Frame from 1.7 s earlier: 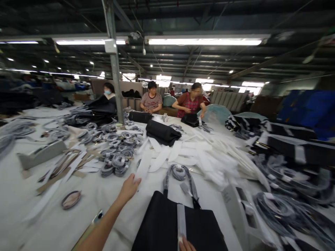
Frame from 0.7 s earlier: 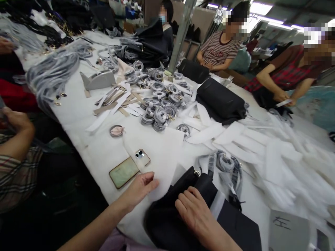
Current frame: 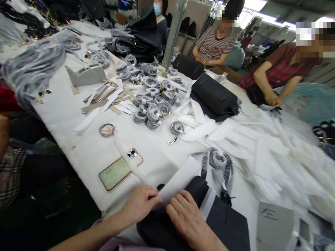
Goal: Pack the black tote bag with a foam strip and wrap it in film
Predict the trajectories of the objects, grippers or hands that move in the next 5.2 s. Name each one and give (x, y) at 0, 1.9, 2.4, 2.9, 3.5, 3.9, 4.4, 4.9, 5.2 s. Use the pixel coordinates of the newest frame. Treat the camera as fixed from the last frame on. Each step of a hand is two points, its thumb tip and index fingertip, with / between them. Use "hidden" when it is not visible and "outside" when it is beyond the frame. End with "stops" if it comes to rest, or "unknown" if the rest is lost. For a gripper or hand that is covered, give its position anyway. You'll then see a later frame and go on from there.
black tote bag: (196, 224) outside outside outside outside (214, 244) (210, 242) (219, 250) (220, 247)
white foam strip: hidden (201, 139) (212, 148) (232, 164) outside outside outside outside outside

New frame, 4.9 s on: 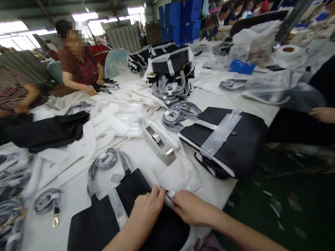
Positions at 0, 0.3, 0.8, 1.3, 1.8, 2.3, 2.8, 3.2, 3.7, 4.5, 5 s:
black tote bag: (126, 220) (128, 215) (133, 206) (134, 205) (132, 210) (128, 212) (124, 215) (127, 208) (131, 210) stops
white foam strip: (161, 190) (155, 183) (154, 177) (149, 176) (151, 174) (153, 173) (152, 174) (155, 176) (153, 175) (154, 175) (156, 177)
left hand: (155, 199)/(162, 190) (155, 199)/(162, 190) (135, 183)/(141, 176) (131, 180)/(134, 183) (148, 179)/(154, 171) (147, 170)/(144, 165) (135, 173)/(136, 170) (133, 175)/(137, 169) (142, 169)/(144, 172) (144, 173)/(143, 173) (134, 167)/(135, 173)
right hand: (177, 207)/(177, 212) (154, 177)/(156, 185) (154, 174)/(156, 184) (151, 178)/(152, 186) (150, 181)/(150, 179) (150, 176)/(154, 177) (150, 175)/(155, 181) (156, 175)/(157, 180) (154, 176)/(155, 179) (156, 176)/(155, 179) (158, 176)/(156, 179)

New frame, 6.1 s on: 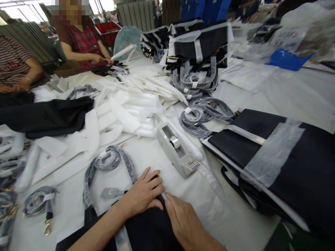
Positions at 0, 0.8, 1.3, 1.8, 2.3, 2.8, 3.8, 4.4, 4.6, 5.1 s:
black tote bag: (131, 227) outside stops
white foam strip: (164, 197) (165, 199) (173, 222) (177, 219) (170, 210) stops
clear plastic film strip: (209, 197) (209, 197) (209, 197) (209, 197) (209, 205) outside hidden (190, 191) (192, 208) (196, 206)
left hand: (164, 211)/(165, 191) (162, 221)/(163, 197) (178, 245)/(171, 214) outside outside outside outside outside outside/(191, 246) outside/(191, 234)
right hand: (168, 202)/(163, 201) (172, 222)/(167, 208) (190, 240)/(182, 231) outside/(187, 233) (224, 206)/(222, 196) (273, 249)/(252, 234) unknown

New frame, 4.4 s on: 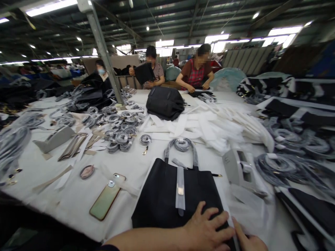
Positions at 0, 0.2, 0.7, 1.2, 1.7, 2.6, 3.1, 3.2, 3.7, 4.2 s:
clear plastic film strip: (247, 209) (244, 217) (248, 222) (276, 237) (224, 216) (199, 212) (199, 213) (199, 214) (199, 214) (197, 211)
left hand: (230, 249)/(234, 228) outside/(237, 231) outside/(238, 228) outside/(237, 227) (180, 231)/(190, 215) (173, 227)/(183, 217) (168, 218)/(174, 209) (164, 209)/(165, 202) (164, 199)/(164, 208) (162, 198)/(163, 204)
right hand: (228, 218)/(230, 226) (232, 219)/(231, 220) (257, 226)/(247, 229) (309, 232)/(305, 246) (208, 206)/(225, 238) (171, 195)/(176, 212) (168, 197)/(174, 213) (166, 200)/(173, 212) (168, 211)/(170, 211) (172, 214)/(163, 204)

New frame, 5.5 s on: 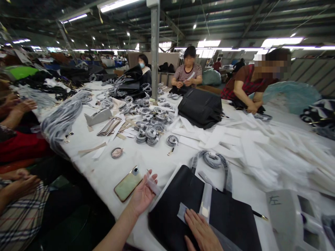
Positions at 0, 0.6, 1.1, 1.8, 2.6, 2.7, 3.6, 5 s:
clear plastic film strip: (183, 213) (190, 214) (203, 225) (215, 243) (215, 246) (215, 246) stops
left hand: (147, 175)/(150, 171) (193, 218)/(202, 205) (205, 228)/(213, 217) (203, 235)/(225, 232) (203, 239)/(225, 236) (203, 239)/(225, 236) (209, 250)/(225, 234) outside/(223, 233)
right hand: (188, 234)/(185, 215) (190, 241)/(183, 217) (190, 244)/(185, 222) outside outside outside outside outside

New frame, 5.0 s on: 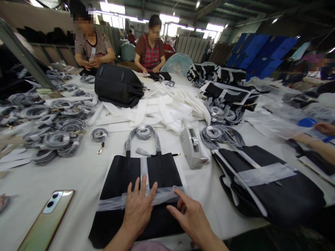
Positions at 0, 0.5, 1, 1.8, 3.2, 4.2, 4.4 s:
clear plastic film strip: (154, 197) (155, 198) (155, 196) (155, 196) (152, 196) (146, 198) (143, 199)
left hand: (154, 201)/(157, 182) (155, 201)/(158, 183) (153, 201)/(155, 181) (154, 200)/(155, 181) (157, 205)/(163, 195) (178, 216)/(180, 192) (178, 216)/(180, 192)
right hand: (170, 205)/(171, 192) (165, 197)/(167, 209) (182, 196)/(184, 203) (169, 192)/(172, 200) (177, 189)/(177, 194) (190, 202)/(184, 194) (186, 206)/(178, 195)

